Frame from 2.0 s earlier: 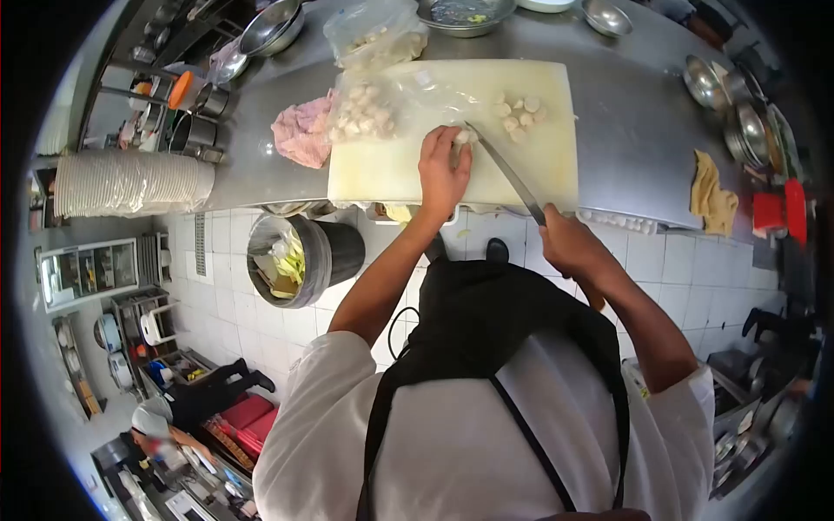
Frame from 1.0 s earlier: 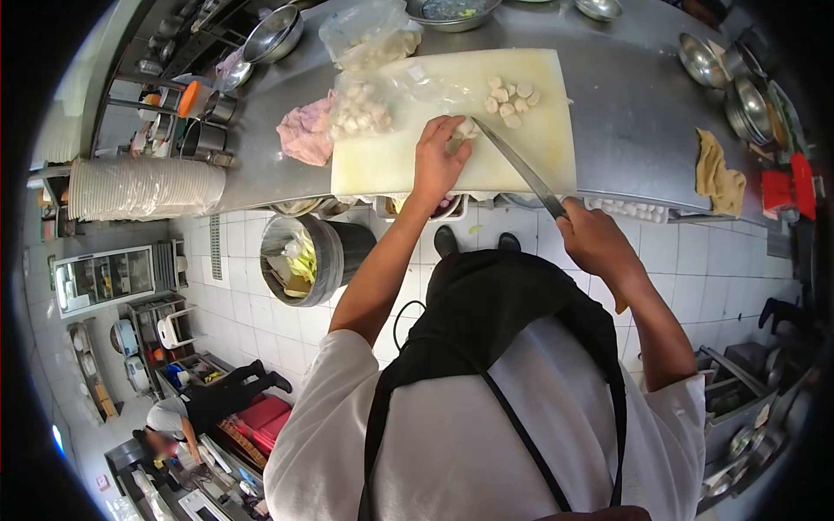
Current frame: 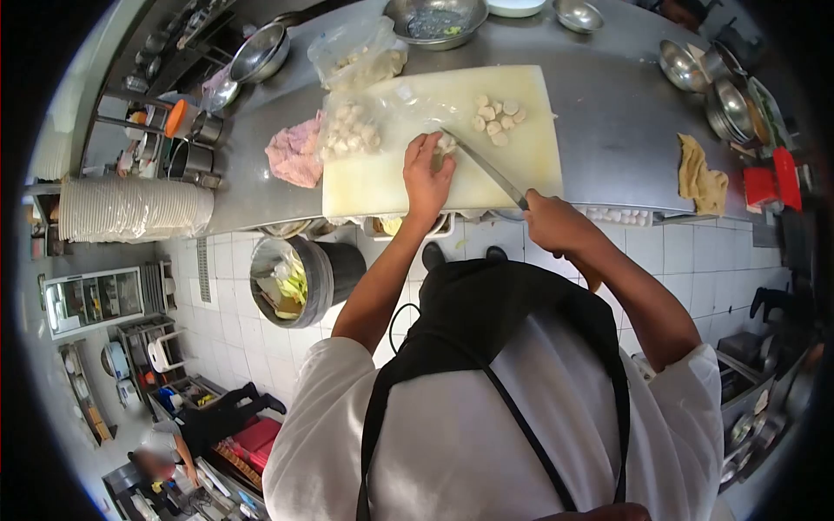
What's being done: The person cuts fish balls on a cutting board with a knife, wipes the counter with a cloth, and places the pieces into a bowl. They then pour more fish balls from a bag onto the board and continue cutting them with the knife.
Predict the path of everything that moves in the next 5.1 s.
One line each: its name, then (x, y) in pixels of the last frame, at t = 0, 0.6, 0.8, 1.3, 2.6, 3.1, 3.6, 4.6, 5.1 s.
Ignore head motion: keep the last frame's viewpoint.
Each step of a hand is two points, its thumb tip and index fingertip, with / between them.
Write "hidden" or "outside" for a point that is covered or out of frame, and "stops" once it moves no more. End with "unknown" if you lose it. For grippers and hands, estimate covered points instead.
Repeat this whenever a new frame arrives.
long knife with orange handle: (506, 185) (529, 185) (537, 193) (539, 206) (530, 186) (535, 204) (531, 205) (513, 194) (522, 188)
white fish ball: (446, 143) (449, 145) (461, 148) (461, 148) (456, 146) (461, 155) (461, 157) (453, 150) (452, 154)
left hand: (446, 158)/(439, 134) (451, 153)/(436, 131) (466, 164)/(460, 140) (468, 158)/(460, 138) (459, 162)/(450, 136) (468, 167)/(457, 144) (467, 164)/(455, 145) (456, 158)/(447, 139) (457, 165)/(447, 140)
right hand: (530, 219)/(535, 215) (551, 211)/(556, 210) (561, 220)/(565, 219) (565, 234)/(565, 228) (551, 214)/(558, 217) (562, 238)/(566, 235) (558, 241)/(566, 237) (538, 226)/(545, 225) (541, 218)/(552, 223)

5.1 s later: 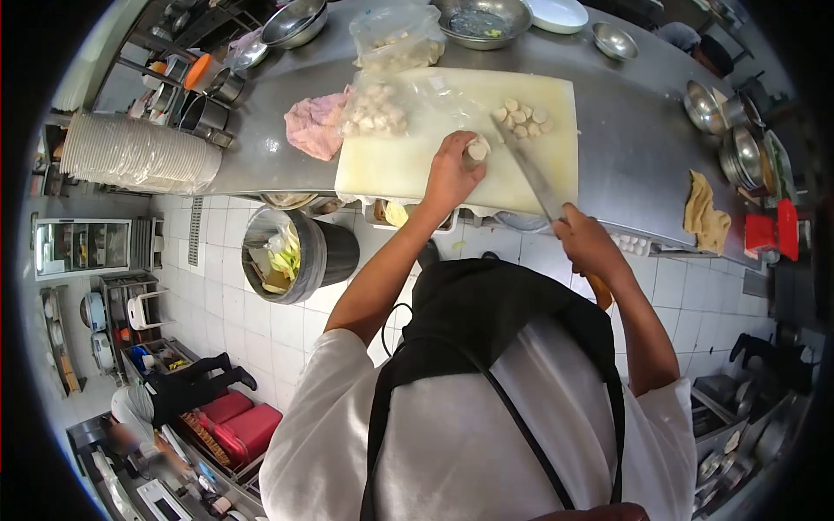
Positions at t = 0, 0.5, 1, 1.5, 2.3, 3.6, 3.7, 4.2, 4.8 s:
long knife with orange handle: (542, 193) (582, 201) (595, 197) (588, 193) (548, 195) (528, 191) (527, 188) (524, 177) (529, 185)
clear plastic bag of fish balls: (390, 107) (390, 107) (390, 107) (390, 107) (365, 102) (376, 96) (382, 103) stops
white fish ball: (477, 150) (497, 124) hidden hidden hidden hidden hidden hidden hidden
left hand: (480, 161)/(475, 135) (498, 134)/(493, 113) (535, 120)/(530, 95) (451, 134)/(447, 112) (392, 122)/(396, 104) (412, 130)/(410, 108) (427, 124)/(421, 97) (451, 147)/(443, 127) (456, 144)/(453, 129)
right hand: (557, 224)/(565, 232) (583, 230)/(585, 243) (592, 223)/(592, 236) (587, 224)/(588, 236) (560, 239)/(565, 245) (545, 231)/(553, 234) (546, 230)/(554, 232) (538, 215)/(548, 217) (541, 220)/(550, 225)

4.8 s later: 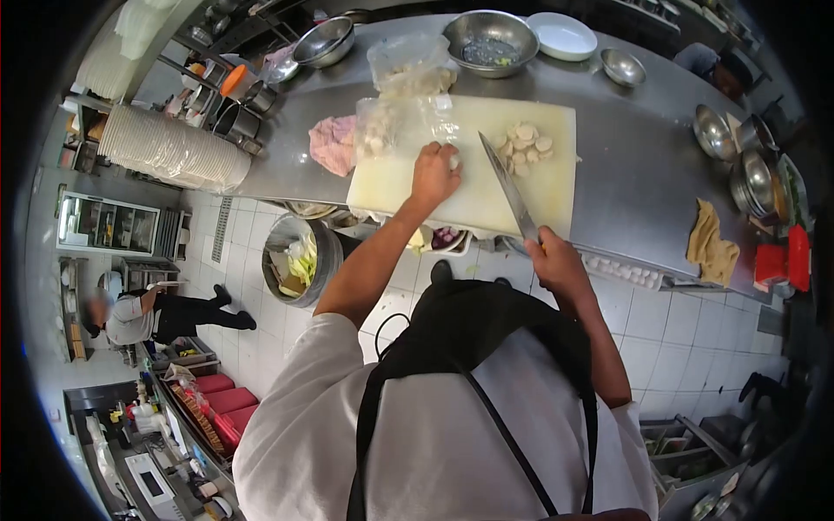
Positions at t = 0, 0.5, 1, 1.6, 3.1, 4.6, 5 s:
long knife with orange handle: (519, 208) (519, 221) (520, 226) (516, 222) (502, 229) (518, 232) (517, 232)
handful of white fish balls: (453, 160) (449, 177) (454, 179) (455, 182) (434, 182) (460, 181) (460, 182)
left hand: (457, 168)/(454, 154) (455, 180)/(452, 166) (464, 177)/(465, 168) (466, 176)/(466, 171) (441, 190)/(430, 164) (467, 192)/(459, 170) (467, 192)/(459, 171)
right hand: (528, 242)/(539, 248) (530, 250)/(541, 256) (541, 261)/(551, 265) (540, 261)/(548, 263) (527, 266)/(537, 269) (541, 270)/(548, 273) (538, 271)/(548, 273)

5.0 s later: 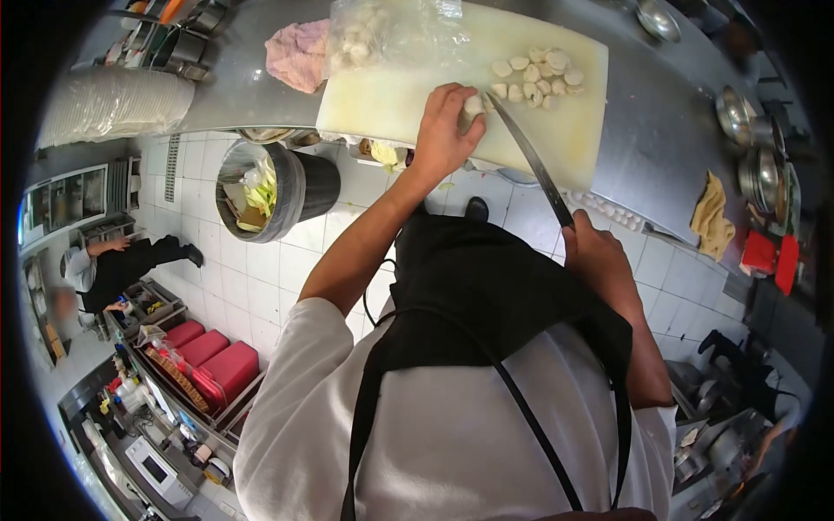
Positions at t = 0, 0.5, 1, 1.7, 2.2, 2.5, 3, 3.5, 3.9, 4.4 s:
long knife with orange handle: (545, 180) (552, 173) (558, 178) (551, 188) (548, 183) (543, 181) (539, 154) (534, 195) (545, 184) (536, 180)
handful of white fish balls: (473, 107) (477, 107) (473, 110) (476, 114) (476, 114) (475, 113) (484, 106) (456, 104) stops
left hand: (481, 119)/(474, 93) (480, 118)/(478, 93) (485, 114)/(472, 94) (487, 112)/(487, 103) (487, 112)/(487, 104) (487, 111)/(487, 102) (486, 112)/(484, 97) (458, 119)/(451, 94) (460, 115)/(455, 92) (463, 117)/(460, 99)
right hand: (568, 231)/(576, 233) (571, 226)/(581, 227) (578, 228)/(587, 232) (573, 241)/(584, 242) (569, 235)/(579, 236) (563, 234)/(573, 233) (557, 195)/(563, 194) (562, 249)/(568, 251) (566, 229)/(570, 232) (563, 228)/(569, 234)

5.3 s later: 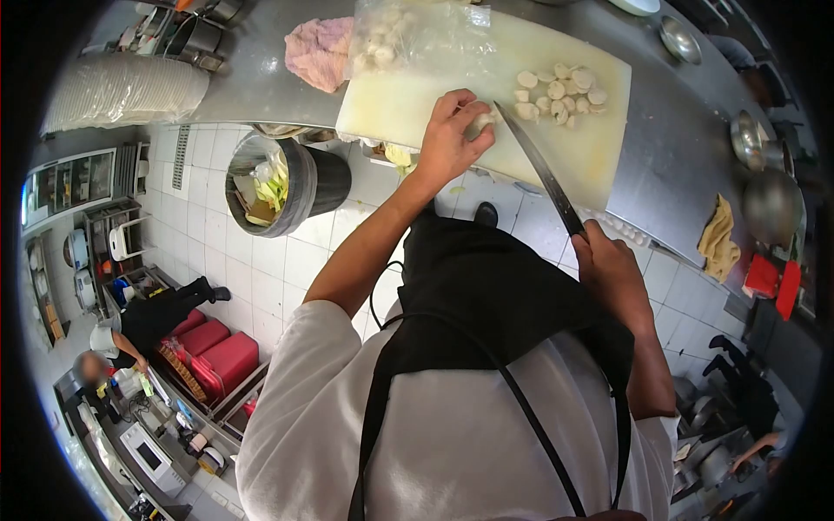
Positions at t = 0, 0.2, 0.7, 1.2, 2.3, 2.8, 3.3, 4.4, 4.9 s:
long knife with orange handle: (554, 189) (552, 188) (548, 186) (553, 173) (555, 199) (554, 194) (552, 186) (562, 183) (558, 207)
right hand: (580, 240)/(587, 244) (577, 239)/(585, 243) (570, 235)/(580, 237) (573, 216)/(579, 214) (578, 251)/(585, 247) (579, 246)/(587, 243) (581, 239)/(587, 233) (582, 225)/(589, 227) (583, 259)/(588, 258)

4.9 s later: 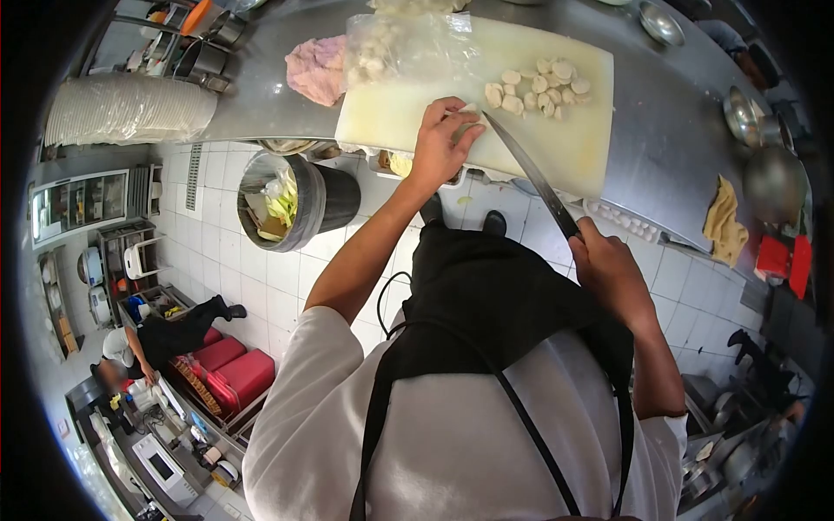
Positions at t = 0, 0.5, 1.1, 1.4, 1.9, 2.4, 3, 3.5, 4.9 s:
long knife with orange handle: (547, 193) (543, 194) (528, 187) (546, 154) (585, 157) (529, 167) (521, 150) (465, 76) hidden
clear plastic bag of fish balls: (396, 53) (396, 53) (396, 53) (396, 53) (396, 53) (372, 50) (343, 30) (308, 15) (182, 0)
handful of white fish balls: (472, 117) (471, 119) (474, 117) (484, 114) (501, 69) hidden hidden hidden hidden
left hand: (480, 131)/(475, 120) (479, 130)/(475, 120) (479, 130)/(475, 119) (487, 133)/(484, 114) (496, 82)/(507, 66) (416, 63)/(405, 43) (373, 48)/outside (271, 21)/outside (184, 19)/outside
right hand: (577, 242)/(582, 242) (571, 243)/(577, 245) (549, 228)/(559, 231) (564, 192)/(570, 192) (594, 202)/(596, 211) (554, 214)/(559, 218) (545, 198)/(549, 190) (462, 96)/(481, 71) outside

